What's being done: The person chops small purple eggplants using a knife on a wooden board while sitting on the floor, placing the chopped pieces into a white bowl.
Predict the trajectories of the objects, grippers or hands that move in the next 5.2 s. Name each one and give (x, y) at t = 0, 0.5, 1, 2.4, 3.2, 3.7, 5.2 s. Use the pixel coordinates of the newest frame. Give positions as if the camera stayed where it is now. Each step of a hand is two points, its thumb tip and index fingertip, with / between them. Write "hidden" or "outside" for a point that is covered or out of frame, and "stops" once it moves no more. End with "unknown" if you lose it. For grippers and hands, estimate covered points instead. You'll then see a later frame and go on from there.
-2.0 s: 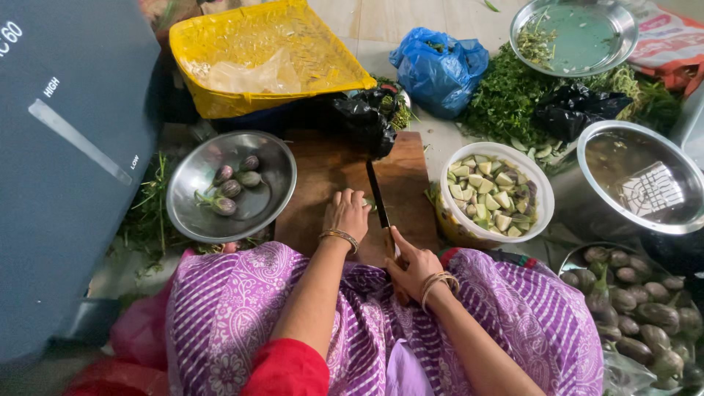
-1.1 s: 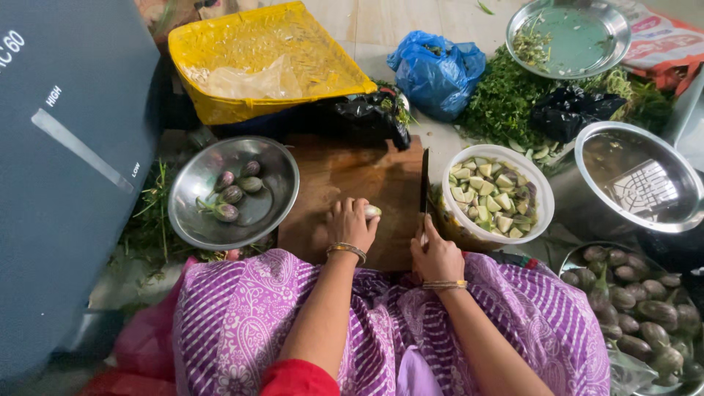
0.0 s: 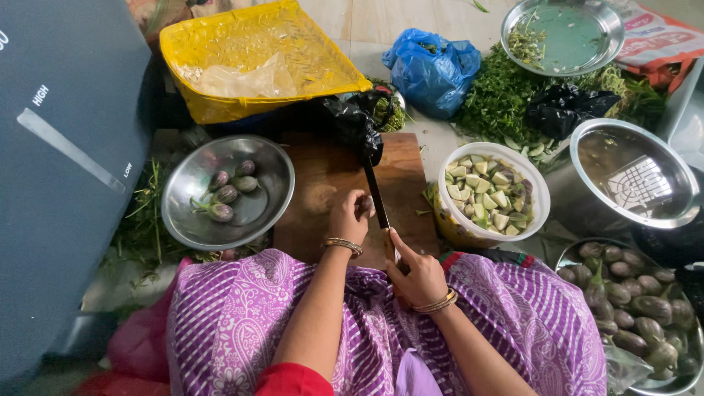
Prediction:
black-bladed knife with wooden handle: (381, 216) (379, 216) (382, 216) (357, 207) (367, 219) stops
small purple eggplant: (363, 205) (363, 206) (365, 208) (359, 205) (357, 203) (351, 202) (346, 209)
left hand: (365, 212)/(362, 194) (366, 211)/(363, 201) (366, 212)/(365, 203) (365, 209)/(355, 197) (347, 207)/(343, 190) (349, 208)/(346, 189) (343, 212)/(329, 204)
right hand: (388, 265)/(393, 228) (388, 264)/(391, 228) (393, 263)/(393, 226) (365, 249)/(364, 221) (377, 271)/(382, 230) (369, 271)/(371, 231) (372, 259)/(375, 223)

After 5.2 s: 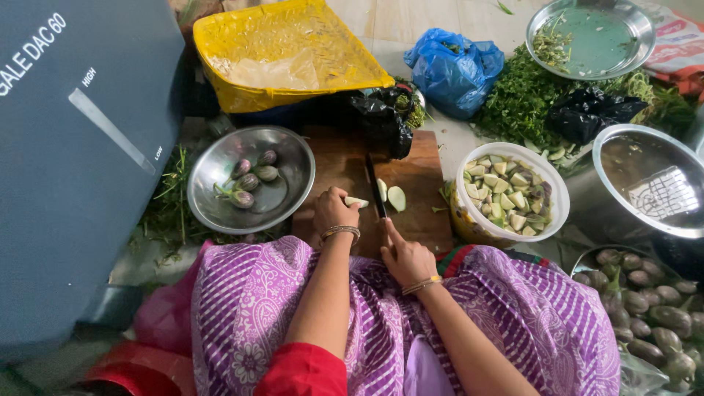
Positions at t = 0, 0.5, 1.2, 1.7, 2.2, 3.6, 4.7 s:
black-bladed knife with wooden handle: (381, 209) (366, 211) (395, 203) (385, 211) (374, 194) (392, 210) (392, 216)
small purple eggplant: (361, 201) (359, 198) (383, 194) (377, 198) (372, 193) (382, 202) (377, 205)
left hand: (357, 205)/(344, 195) (348, 201)/(348, 195) (375, 200)/(373, 176) (370, 203)/(370, 192) (365, 205)/(365, 186) (380, 214)/(381, 193) (375, 210)/(371, 197)
right hand: (383, 251)/(389, 216) (377, 261)/(378, 226) (401, 256)/(406, 220) (392, 262)/(396, 226) (380, 231)/(380, 200) (400, 258)/(400, 224) (397, 265)/(402, 230)

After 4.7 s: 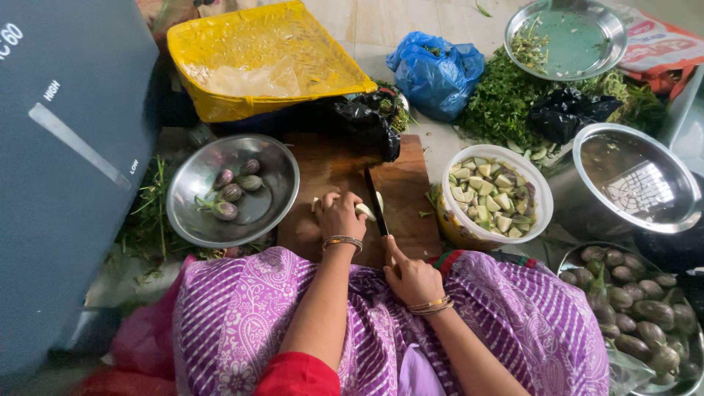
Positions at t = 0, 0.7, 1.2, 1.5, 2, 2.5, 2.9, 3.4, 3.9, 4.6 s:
black-bladed knife with wooden handle: (381, 220) (365, 202) (398, 211) (387, 215) (406, 217) (417, 213) (427, 209) (429, 211) (424, 206) (424, 213)
small purple eggplant: (366, 209) (366, 204) (374, 204) (372, 203) (353, 200) (387, 213) (375, 204) (359, 179) (521, 180) hidden
left hand: (364, 215)/(359, 202) (359, 212)/(359, 204) (377, 203)/(379, 195) (376, 205)/(377, 203) (361, 194)/(335, 177) (399, 215)/(388, 196) (388, 207)/(377, 192) (373, 171)/(365, 174) (548, 147)/(510, 138) (362, 217)/(365, 208)
right hand: (387, 270)/(391, 234) (369, 240)/(371, 209) (402, 260)/(406, 225) (394, 259)/(394, 230) (428, 263)/(420, 229) (425, 263)/(423, 227) (431, 256)/(430, 223) (434, 254)/(432, 223) (430, 254)/(430, 228) (431, 254)/(428, 223)

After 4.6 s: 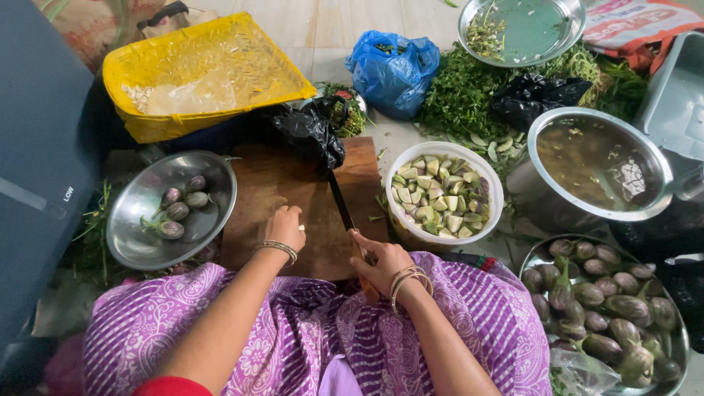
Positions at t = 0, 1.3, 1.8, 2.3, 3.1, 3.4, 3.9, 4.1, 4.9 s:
black-bladed knife with wooden handle: (347, 220) (341, 222) (340, 223) (352, 229) (379, 228) (365, 222) (322, 228) (322, 220) (318, 219)
small purple eggplant: (177, 210) (174, 216) (173, 191) (300, 207) (291, 220) (308, 220) (309, 216) stops
small purple eggplant with green stem: (169, 230) hidden hidden (302, 232) hidden hidden hidden hidden hidden
left hand: (298, 227)/(301, 218) (188, 239)/(183, 202) (193, 203)/(169, 185) (315, 205)/(306, 196) (291, 228)/(285, 209) (315, 228)/(301, 214) (312, 216)/(306, 210) stops
right hand: (353, 263)/(353, 230) (358, 264)/(357, 234) (355, 262)/(356, 232) (366, 259)/(368, 240) (373, 272)/(387, 238) (362, 269)/(376, 231) (332, 274)/(333, 235) (327, 263)/(331, 226) (327, 265)/(328, 225)

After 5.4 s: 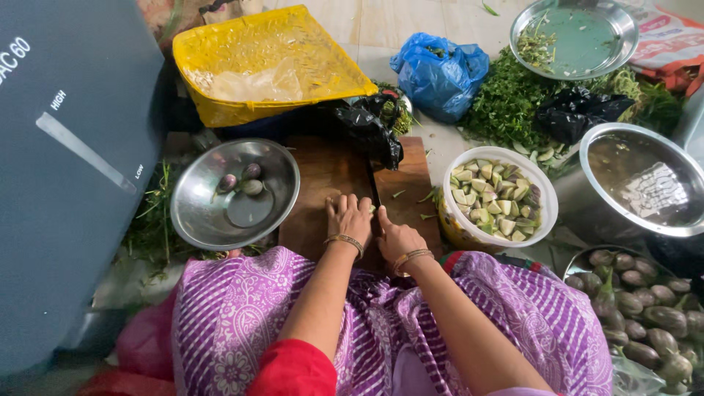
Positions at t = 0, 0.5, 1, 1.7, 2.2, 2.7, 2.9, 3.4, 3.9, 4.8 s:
black-bladed knife with wooden handle: (376, 201) (430, 216) (382, 224) (386, 211) (381, 219) (379, 207) (377, 202) (369, 207) stops
left hand: (372, 213)/(366, 202) (372, 223)/(357, 205) (368, 212)/(361, 189) (369, 210)/(361, 190) (368, 206)/(359, 197) (370, 205)/(361, 195) (364, 206)/(362, 191) (375, 208)/(367, 194) (357, 197)/(354, 185) (364, 210)/(358, 192)
right hand: (380, 239)/(383, 204) (423, 246)/(444, 220) (391, 258)/(404, 233) (398, 259)/(403, 226) (397, 264)/(393, 231) (393, 254)/(393, 220) (390, 246)/(389, 212) (386, 254)/(380, 217) (380, 266)/(381, 227) (380, 262)/(380, 225)

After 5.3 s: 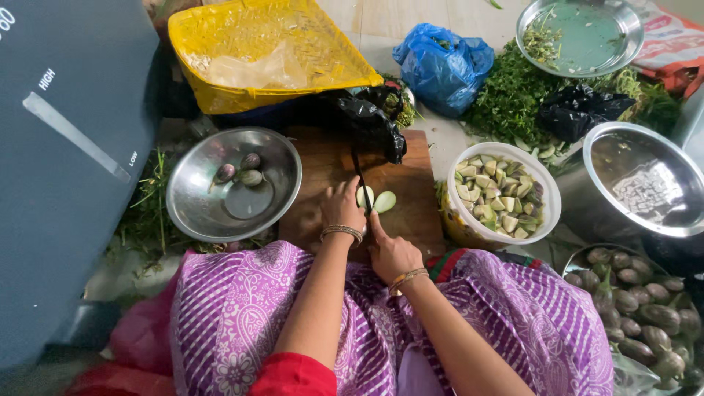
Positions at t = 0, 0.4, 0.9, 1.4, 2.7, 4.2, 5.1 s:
black-bladed knife with wooden handle: (366, 201) (369, 215) (368, 211) (365, 199) (379, 196) (397, 213) (391, 209)
small purple eggplant: (364, 197) (365, 197) (364, 202) (368, 199) (380, 197) (391, 201) (383, 202)
left hand: (364, 209)/(358, 177) (362, 212)/(361, 187) (354, 205)/(355, 197) (351, 202)/(350, 197) (365, 206)/(364, 198) (387, 211)/(385, 196) (377, 204)/(376, 197)
right hand: (373, 250)/(374, 210) (379, 264)/(379, 225) (381, 261)/(381, 224) (373, 239)/(376, 205) (384, 239)/(389, 205) (402, 261)/(409, 227) (396, 257)/(402, 221)

